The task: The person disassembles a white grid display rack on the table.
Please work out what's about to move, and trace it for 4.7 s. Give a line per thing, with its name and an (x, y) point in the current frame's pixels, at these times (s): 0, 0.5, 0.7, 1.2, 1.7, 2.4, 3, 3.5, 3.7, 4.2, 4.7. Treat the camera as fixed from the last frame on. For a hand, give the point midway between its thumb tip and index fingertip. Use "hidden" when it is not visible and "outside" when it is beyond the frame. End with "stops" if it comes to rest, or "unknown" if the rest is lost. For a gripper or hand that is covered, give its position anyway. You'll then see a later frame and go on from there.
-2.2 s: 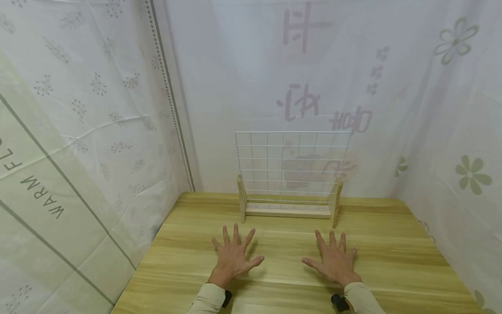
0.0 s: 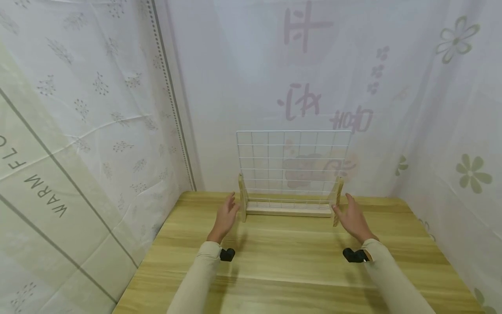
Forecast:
white wire grid panel: (292, 169) (292, 169) (292, 169) (291, 169) (290, 171) (288, 174) (285, 179) (284, 181) stops
wooden rack base: (289, 208) (289, 208) (289, 208) (288, 208) (287, 209) (286, 214) (284, 219) (282, 221) stops
left hand: (231, 198) (232, 184) (233, 180) (236, 176) (235, 180) (231, 191) (229, 203) (227, 208) (227, 211) stops
right hand: (336, 199) (340, 185) (338, 180) (337, 178) (337, 178) (332, 177) (328, 175) (323, 174) (321, 174) (318, 172) (317, 177)

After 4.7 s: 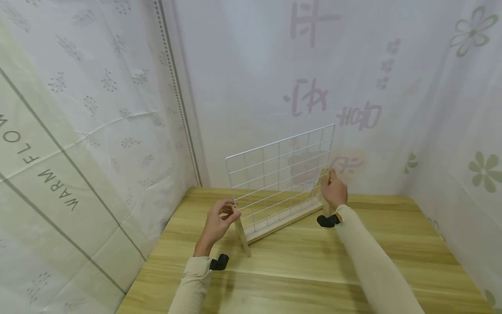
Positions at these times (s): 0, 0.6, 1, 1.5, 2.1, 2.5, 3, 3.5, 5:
white wire grid panel: (286, 180) (286, 180) (285, 180) (286, 179) (286, 180) (285, 180) (287, 175) (286, 170) (288, 139)
right hand: (323, 174) (303, 187) (293, 189) (291, 187) (292, 187) (292, 187) (292, 182) (293, 178) (297, 150)

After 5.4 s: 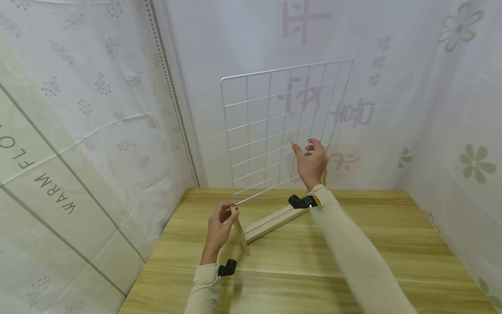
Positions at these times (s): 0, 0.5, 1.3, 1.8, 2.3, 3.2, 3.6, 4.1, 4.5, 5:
white wire grid panel: (288, 128) (296, 138) (306, 167) (317, 189) (332, 209) (348, 224) (351, 231) (353, 236) (355, 239) (354, 240)
left hand: (231, 210) (232, 209) (231, 209) (231, 209) (232, 209) (231, 210) (231, 214) (232, 221) (234, 228) (238, 238)
right hand: (296, 141) (306, 146) (325, 172) (335, 190) (347, 204) (359, 213) (361, 216) (362, 220) stops

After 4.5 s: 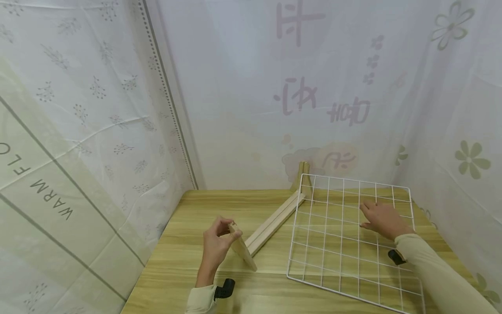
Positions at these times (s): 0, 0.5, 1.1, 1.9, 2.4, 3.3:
white wire grid panel: (353, 237) (352, 239) (348, 242) (344, 246) stops
left hand: (233, 230) (237, 239) (246, 248) (259, 257) (264, 259) (270, 261)
right hand: (360, 222) (358, 221) (352, 225) (349, 232) (349, 235) (347, 231)

